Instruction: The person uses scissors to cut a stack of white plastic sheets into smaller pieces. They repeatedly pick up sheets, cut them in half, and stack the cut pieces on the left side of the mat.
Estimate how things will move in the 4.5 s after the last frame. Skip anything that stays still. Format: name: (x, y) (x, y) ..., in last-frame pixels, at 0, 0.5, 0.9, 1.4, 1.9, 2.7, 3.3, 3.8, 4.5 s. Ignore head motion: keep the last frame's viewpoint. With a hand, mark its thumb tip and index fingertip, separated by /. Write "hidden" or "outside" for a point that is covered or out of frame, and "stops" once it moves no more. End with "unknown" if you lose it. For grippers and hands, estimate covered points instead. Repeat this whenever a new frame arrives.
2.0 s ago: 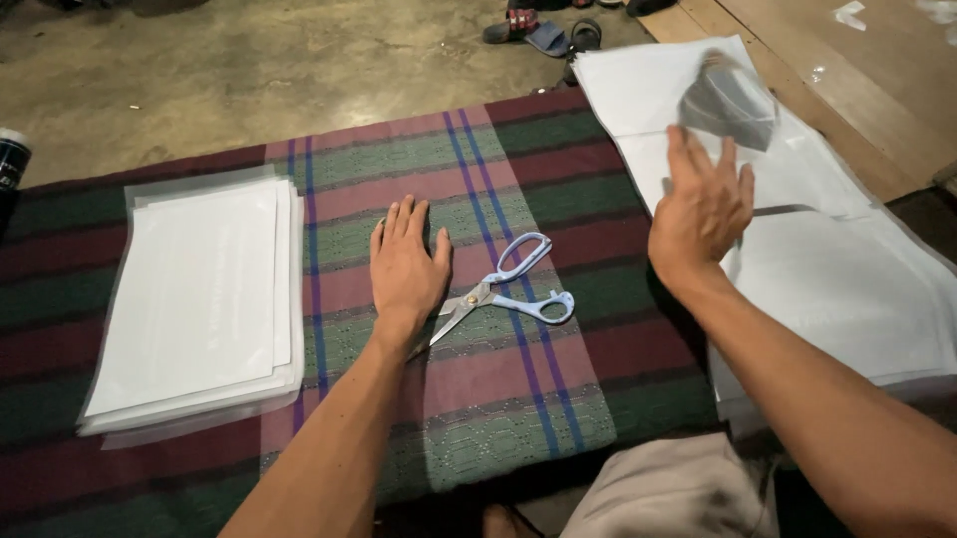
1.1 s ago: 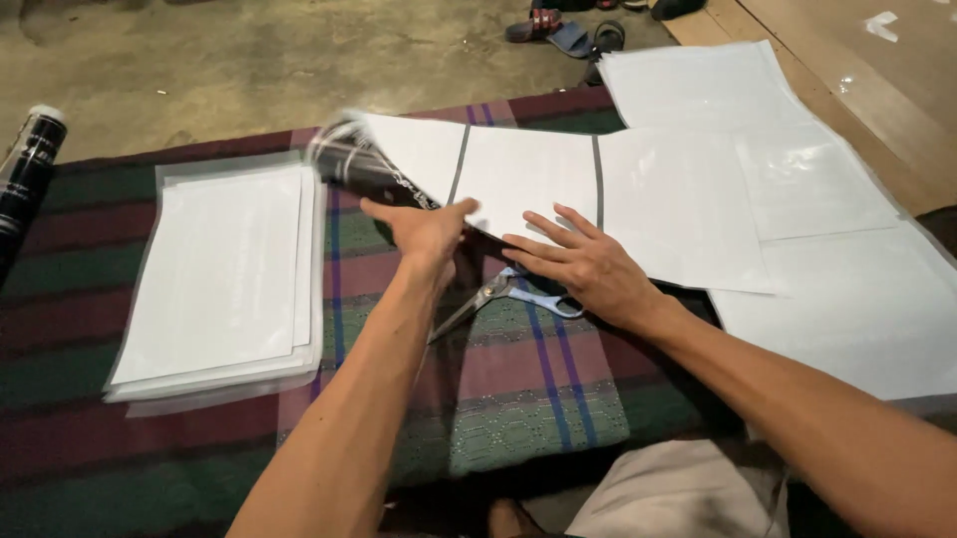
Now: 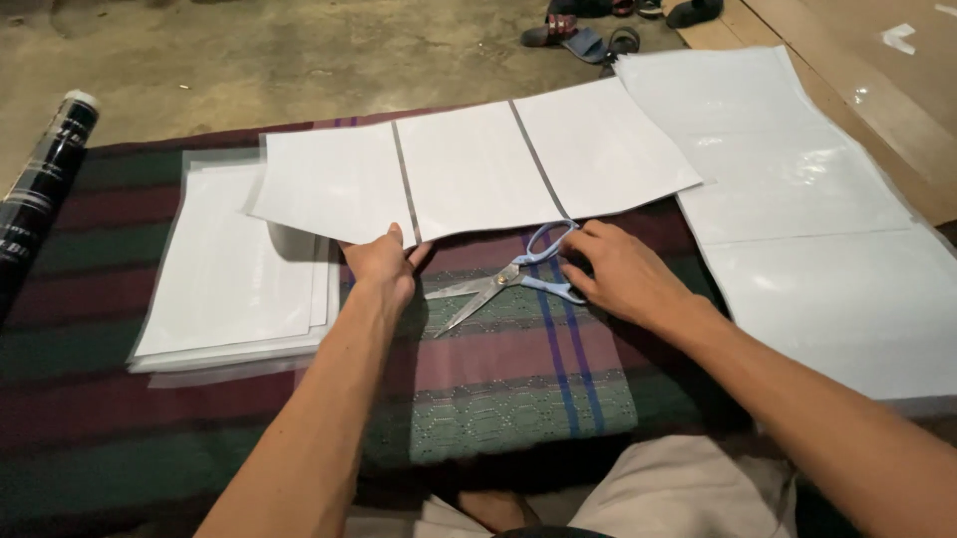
scissors with light blue handles: (513, 275) (513, 276) (513, 281) (528, 283) (573, 221) (483, 308) (472, 310) (455, 289) (457, 289)
long white plastic sheet with panels: (470, 167) (471, 169) (472, 176) (476, 181) (471, 183) (460, 172) (458, 172) (454, 172) (449, 173)
left hand: (394, 219)/(352, 237) (384, 225)/(371, 236) (385, 239)/(399, 260) (417, 264)/(422, 221) (448, 263)/(432, 230) (427, 259)/(420, 243) (423, 257)/(420, 246) (413, 257)/(423, 245) (411, 258)/(423, 245)
right hand: (566, 273)/(566, 254) (545, 278)/(537, 252) (590, 287)/(549, 270) (600, 296)/(561, 271) (603, 282)/(583, 232) (455, 334)/(473, 354) (444, 321)/(467, 360) (418, 303)/(445, 338) (422, 307)/(447, 339)

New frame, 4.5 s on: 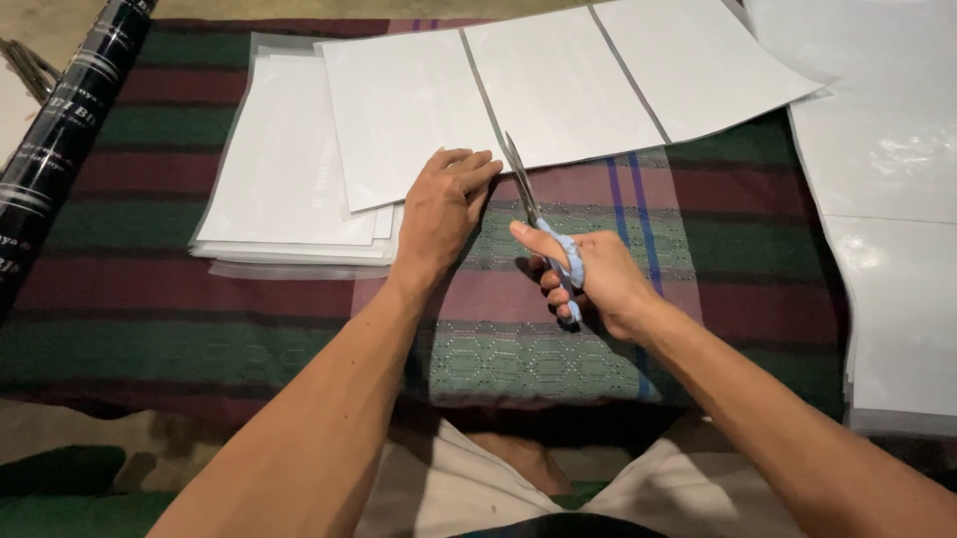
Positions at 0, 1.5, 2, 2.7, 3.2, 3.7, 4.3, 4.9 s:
scissors with light blue handles: (537, 220) (537, 227) (529, 203) (521, 204) (511, 176) (508, 161) (503, 156) (492, 136)
left hand: (488, 180)/(504, 167) (487, 184)/(501, 172) (482, 175)/(495, 167) (476, 174)/(489, 167) (475, 174)/(487, 169) (476, 173)/(487, 164) (471, 167)/(480, 156) (456, 173)/(473, 158)
right hand: (509, 228)/(527, 270) (511, 237)/(532, 272) (505, 200)/(524, 243) (496, 211)/(516, 243) (486, 175)/(506, 219) (480, 150)/(499, 199) (475, 149)/(500, 192) (465, 118)/(493, 155)

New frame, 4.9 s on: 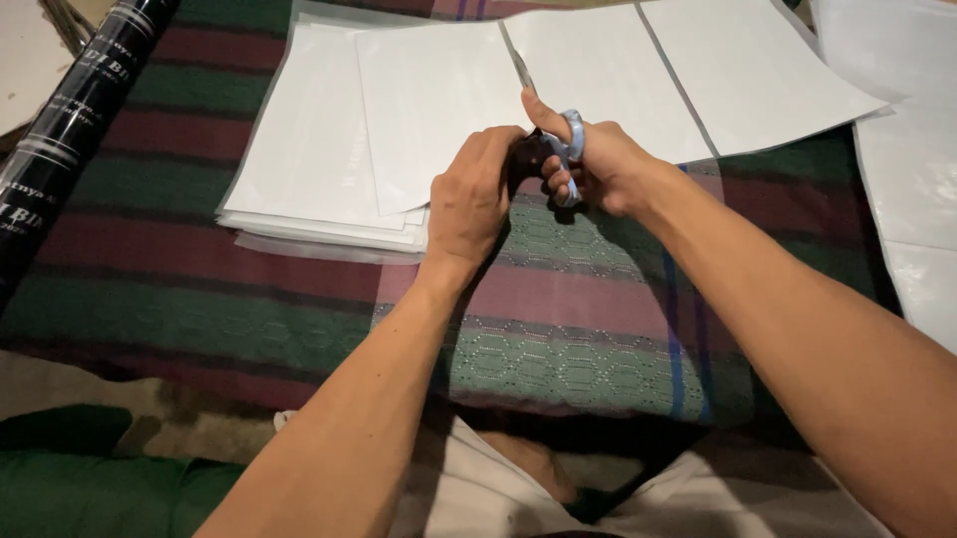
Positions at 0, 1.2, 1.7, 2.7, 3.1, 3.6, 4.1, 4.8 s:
scissors with light blue handles: (544, 120) (528, 97) (524, 74) (516, 64) (522, 67) (590, 87) (644, 135) (646, 133)
long white plastic sheet with panels: (598, 84) (601, 84) (605, 78) (593, 79) (672, 75) stops
single white plastic sheet: hidden hidden hidden hidden (432, 103) (442, 108) (439, 91) (350, 106)
left hand: (500, 156)/(521, 142) (508, 149)/(520, 138) (502, 149)/(518, 141) (494, 152)/(515, 141) (489, 157)/(514, 144) (505, 179)/(502, 121) (459, 99)/(486, 83) (336, 206)/(380, 156)
right hand: (519, 97)/(542, 141) (494, 86)/(524, 135) (493, 56)/(512, 111) (481, 41)/(520, 80) (484, 47)/(506, 81) (557, 137)/(598, 142) (598, 209)/(667, 142) (600, 203)/(671, 139)

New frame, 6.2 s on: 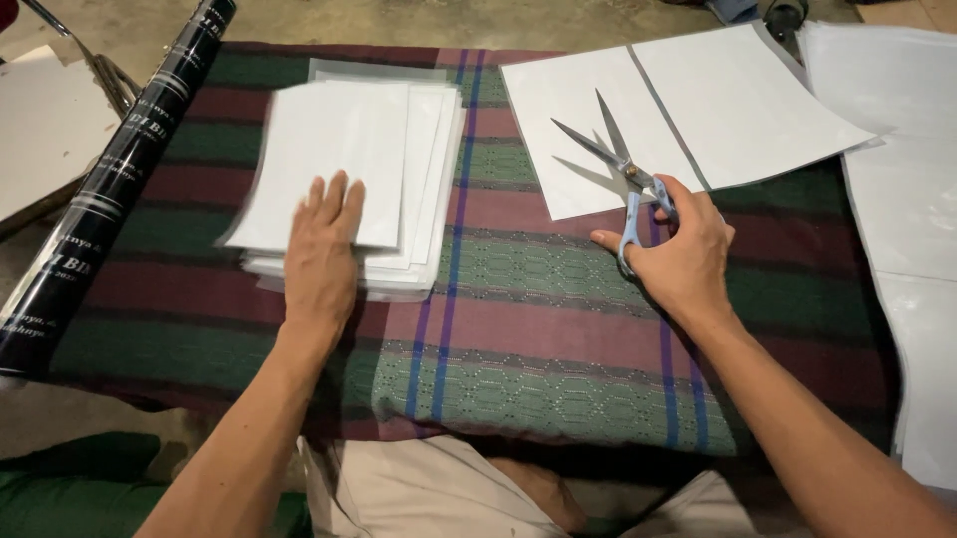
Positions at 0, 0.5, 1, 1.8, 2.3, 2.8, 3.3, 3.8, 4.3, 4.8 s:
scissors with light blue handles: (632, 173) (632, 174) (631, 174) (631, 173) (632, 176) (639, 171) (671, 174) (668, 174) (662, 174) (658, 182)
long white plastic sheet with panels: (664, 114) (664, 114) (664, 114) (664, 114) (664, 114) (664, 114) (667, 116) (555, 117) stops
single white plastic sheet: (329, 161) (340, 169) (354, 165) (347, 168) (358, 167) stops
left hand: (339, 234)/(358, 185) (333, 210)/(363, 165) (341, 219)/(369, 176) (338, 216)/(364, 173) (353, 241)/(385, 202) (443, 205)/(453, 175) (595, 205)/(525, 146) (444, 158)/(446, 166) (583, 211)/(561, 228) (551, 201)/(565, 193)
right hand: (591, 238)/(658, 179) (592, 240)/(657, 181) (592, 238)/(657, 179) (593, 237)/(654, 180) (591, 240)/(658, 181) (596, 240)/(666, 181) (615, 228)/(693, 186) (618, 227)/(689, 183) (613, 227)/(685, 184) (617, 239)/(670, 194)

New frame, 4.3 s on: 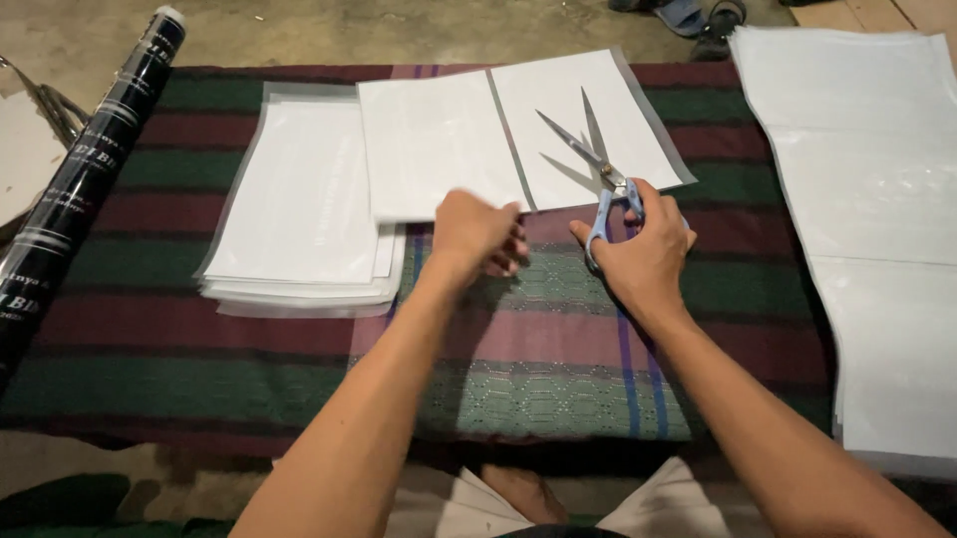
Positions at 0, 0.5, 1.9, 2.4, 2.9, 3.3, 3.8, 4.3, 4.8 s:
scissors with light blue handles: (610, 176) (606, 185) (553, 238) (554, 240) (552, 242) (554, 242) (547, 219) (543, 205) (540, 205)
left hand: (539, 216)/(521, 234) (509, 208)/(523, 199) (513, 209)/(523, 185) (514, 209)/(525, 187) (515, 207)/(526, 187) (515, 207)/(526, 187) (518, 205)/(525, 187) (524, 208)/(526, 190) (520, 211)/(523, 195)
right hand: (568, 230)/(632, 185) (571, 241)/(619, 195) (528, 232)/(539, 269) (533, 238)/(540, 267) (530, 247)/(543, 279) (532, 247)/(547, 281) (529, 219)/(547, 253) (524, 204)/(542, 239) (518, 211)/(543, 246)

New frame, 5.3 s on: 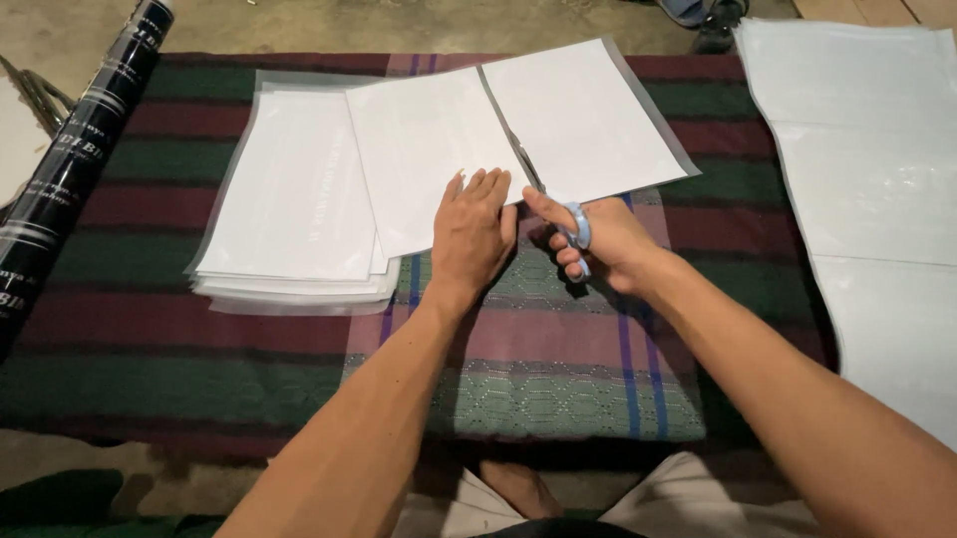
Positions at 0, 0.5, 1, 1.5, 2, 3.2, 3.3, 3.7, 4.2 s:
scissors with light blue handles: (544, 196) (540, 194) (530, 169) (531, 175) (535, 192) (517, 156) (516, 154) (514, 153) (511, 147)
left hand: (510, 202)/(511, 173) (510, 201)/(511, 175) (510, 199)/(508, 173) (511, 200)/(510, 177) (503, 223)/(508, 196) (498, 222)/(503, 206) stops
right hand: (521, 189)/(542, 226) (520, 192)/(545, 223) (505, 159)/(537, 201) (509, 171)/(538, 204) (510, 186)/(537, 226) (489, 148)/(519, 189) (489, 146)/(518, 187) (487, 144)/(519, 185) (486, 138)/(513, 177)

